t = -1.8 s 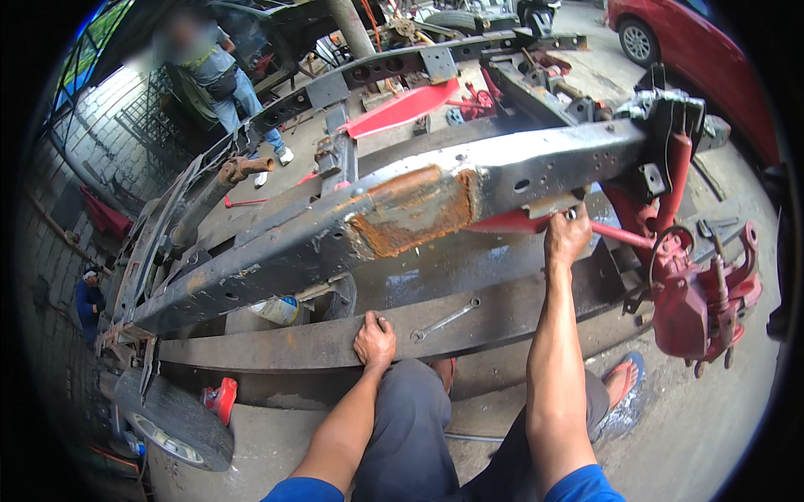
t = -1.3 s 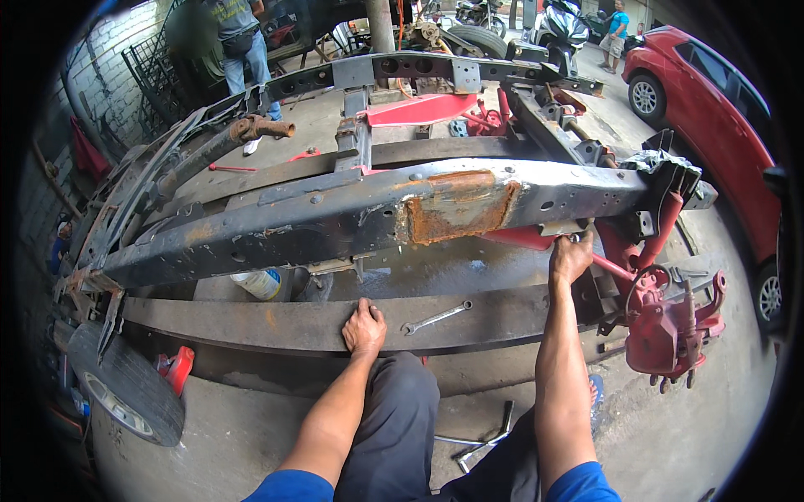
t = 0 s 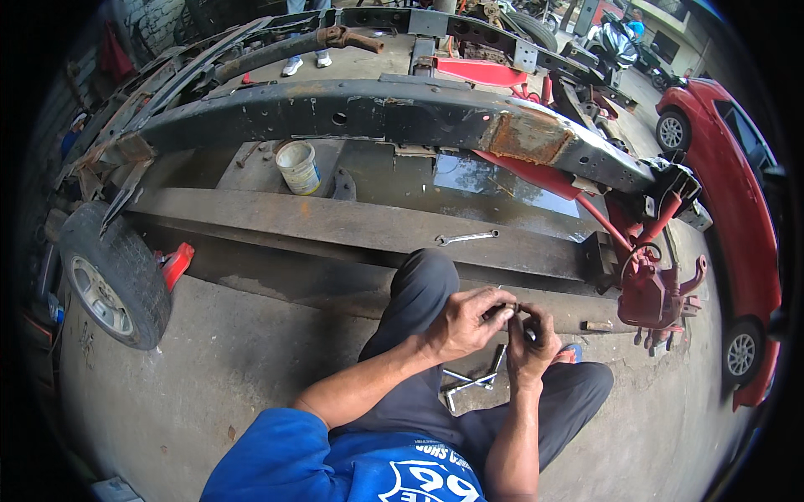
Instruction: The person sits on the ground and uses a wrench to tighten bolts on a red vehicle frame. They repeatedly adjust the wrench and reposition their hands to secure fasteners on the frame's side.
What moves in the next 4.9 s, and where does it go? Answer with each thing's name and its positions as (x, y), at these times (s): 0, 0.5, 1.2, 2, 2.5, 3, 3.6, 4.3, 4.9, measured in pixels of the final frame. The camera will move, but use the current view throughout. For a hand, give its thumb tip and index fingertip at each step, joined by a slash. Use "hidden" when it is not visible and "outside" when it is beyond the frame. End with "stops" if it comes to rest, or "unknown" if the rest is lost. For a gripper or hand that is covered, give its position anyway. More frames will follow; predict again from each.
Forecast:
long steel breaker bar with socket: (462, 378) (462, 378) (462, 378) (462, 378) (462, 378) (433, 364) (474, 379) (555, 355) (571, 330)
silver combination wrench: (526, 326) (491, 348) (550, 311) (574, 248) (545, 329) (579, 361) (529, 446) stops
small rusty bolt: (509, 307) (288, 151) hidden hidden hidden hidden hidden hidden hidden
left hand: (502, 306)/(503, 293) (292, 154)/(286, 148) (536, 338)/(528, 332) (561, 280)/(556, 280) (460, 357)/(458, 351) (443, 377)/(445, 374) (448, 384)/(450, 373) (534, 333)/(516, 338) (562, 248)/(567, 253)
right hand: (514, 316)/(526, 305) (479, 340)/(486, 334) (568, 274)/(559, 270) (579, 269)/(577, 268) (571, 347)/(566, 344) (597, 382)/(591, 376) (521, 454)/(527, 453) (608, 444)/(615, 439) (513, 365)/(528, 346)

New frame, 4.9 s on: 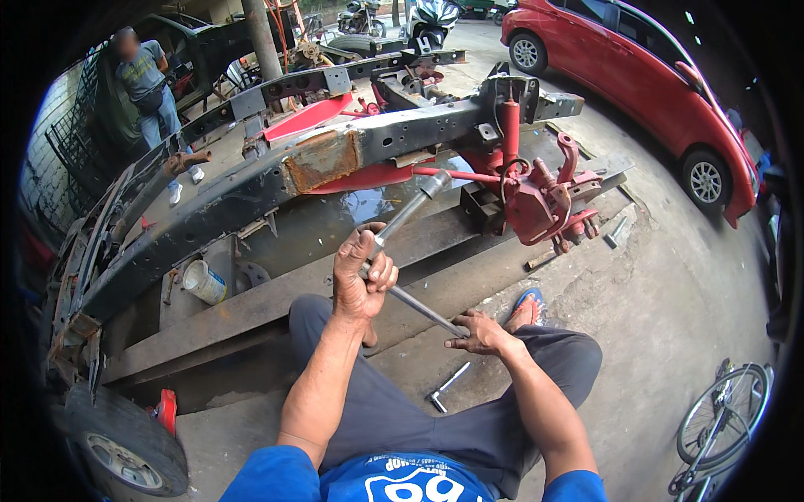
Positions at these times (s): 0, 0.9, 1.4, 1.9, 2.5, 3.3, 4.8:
long steel breaker bar with socket: (404, 296) (462, 240) (461, 228) (428, 252) (388, 261) (381, 256) (368, 259)
left hand: (364, 234)/(384, 232) (400, 212)/(399, 207) (396, 198)/(395, 189) (399, 195)/(398, 188) (387, 201)/(384, 192) (386, 318)/(379, 329) (349, 319)/(341, 312)
right hand: (447, 346)/(455, 322) (501, 280)/(506, 275) (491, 270)/(498, 272) (430, 321)/(436, 319) (364, 284)/(363, 289) (379, 275)/(378, 284) (403, 217)/(398, 226)

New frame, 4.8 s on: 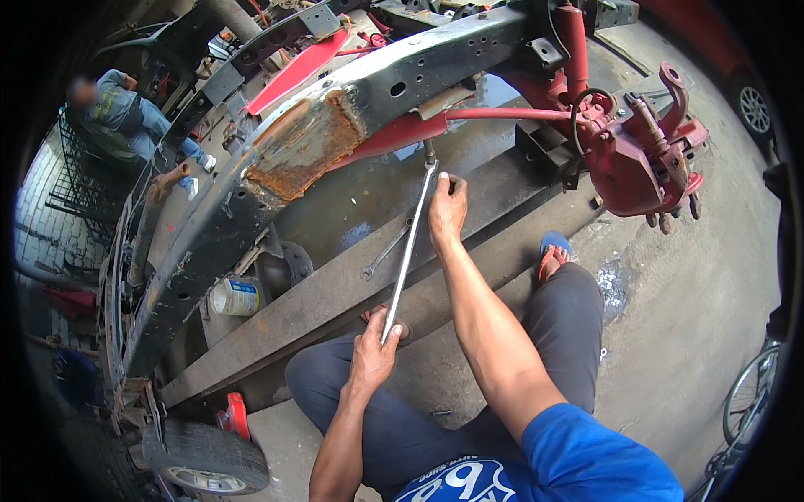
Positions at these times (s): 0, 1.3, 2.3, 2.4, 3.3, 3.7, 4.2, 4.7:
long steel breaker bar with socket: (408, 251) (403, 244) (375, 226) (372, 229) (368, 233) (364, 212) (362, 212) (411, 245)
left hand: (398, 326)/(387, 314) (389, 323)/(381, 326) (331, 291)/(323, 280) (330, 289)/(319, 285) (275, 287)/(279, 286) (269, 254)/(272, 254) (275, 248)/(288, 261) (382, 315)/(381, 353)
right hand: (444, 176)/(440, 185) (391, 225)/(379, 249) (397, 195)/(373, 202) (437, 171)/(412, 173) (435, 138)/(427, 150) (441, 139)/(429, 150) (443, 139)/(431, 150) (432, 138)/(426, 154)

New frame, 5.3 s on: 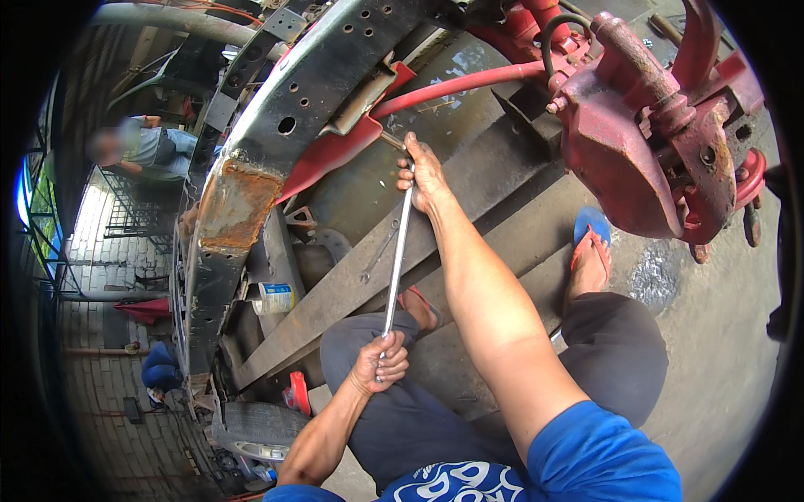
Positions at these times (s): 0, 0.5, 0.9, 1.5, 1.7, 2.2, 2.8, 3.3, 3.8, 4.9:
long steel breaker bar with socket: (398, 261) (481, 226) (405, 238) (367, 247) (366, 246) (366, 219) (385, 233) (421, 250) (436, 261) (413, 248)
left hand: (390, 330)/(387, 355) (516, 295)/(547, 299) (428, 337)/(428, 347) (378, 332)/(370, 320) (363, 330)/(357, 316) (324, 283)/(322, 269) (373, 316)/(362, 323) (432, 360)/(427, 369) (454, 374)/(451, 369) (414, 342)/(410, 344)
right hand: (410, 133)/(407, 150) (401, 135)/(405, 151) (415, 130)/(413, 142) (369, 257)/(365, 284) (366, 254)/(359, 283) (360, 203)/(363, 199) (406, 139)/(404, 143) (409, 141)/(409, 151) (409, 134)/(408, 144) (397, 156)/(405, 157)

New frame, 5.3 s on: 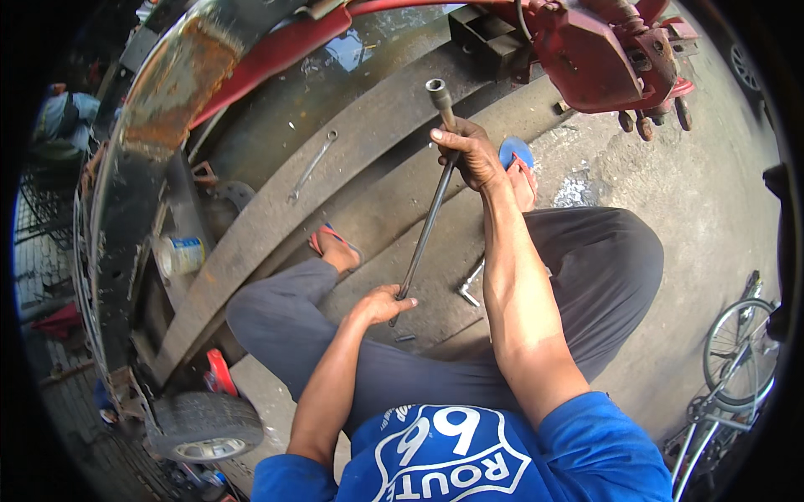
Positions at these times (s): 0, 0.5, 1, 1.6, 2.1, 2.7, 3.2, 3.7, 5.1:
long steel breaker bar with socket: (430, 220) (423, 287) (440, 279) (452, 287) stops
chrome ratchet wrench with socket: (472, 277) (472, 277) (472, 277) (482, 264) (462, 300) hidden hidden (335, 246) (375, 14)
left hand: (414, 303)/(399, 295) (421, 286)/(412, 276) (419, 287)/(411, 278) (431, 287)/(422, 276) (442, 281)/(435, 271) (440, 273)/(441, 266) (444, 256)/(433, 252) (350, 146)/(364, 150) (332, 45)/(338, 28)
right hand: (430, 133)/(439, 139) (442, 224)/(436, 240) (439, 240)/(449, 241) (470, 268)/(477, 255) (477, 265)/(484, 255) (497, 280)/(493, 265) (476, 257)/(483, 252) (434, 153)/(419, 146) (408, 40)/(393, 37)

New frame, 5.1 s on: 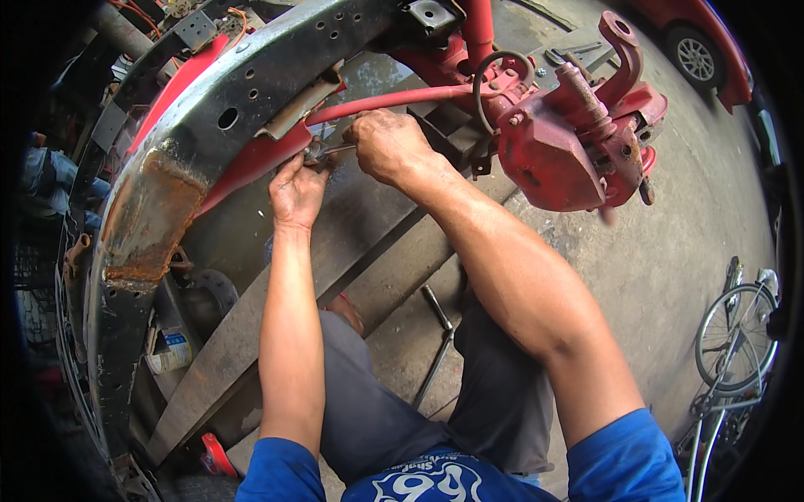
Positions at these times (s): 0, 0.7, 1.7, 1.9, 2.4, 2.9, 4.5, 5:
left hand: (295, 154)/(300, 131) (287, 158)/(305, 135) (293, 149)/(305, 138) (292, 145)/(303, 136) (296, 148)/(296, 137) (286, 159)/(295, 141) (285, 151)/(309, 134) (274, 152)/(299, 128)
right hand: (370, 145)/(354, 140) (366, 146)/(368, 139) (369, 159)/(368, 149) (356, 170)/(359, 156) (365, 163)/(363, 149) (362, 140)/(368, 126) (378, 154)/(376, 147) (371, 137)/(372, 129)

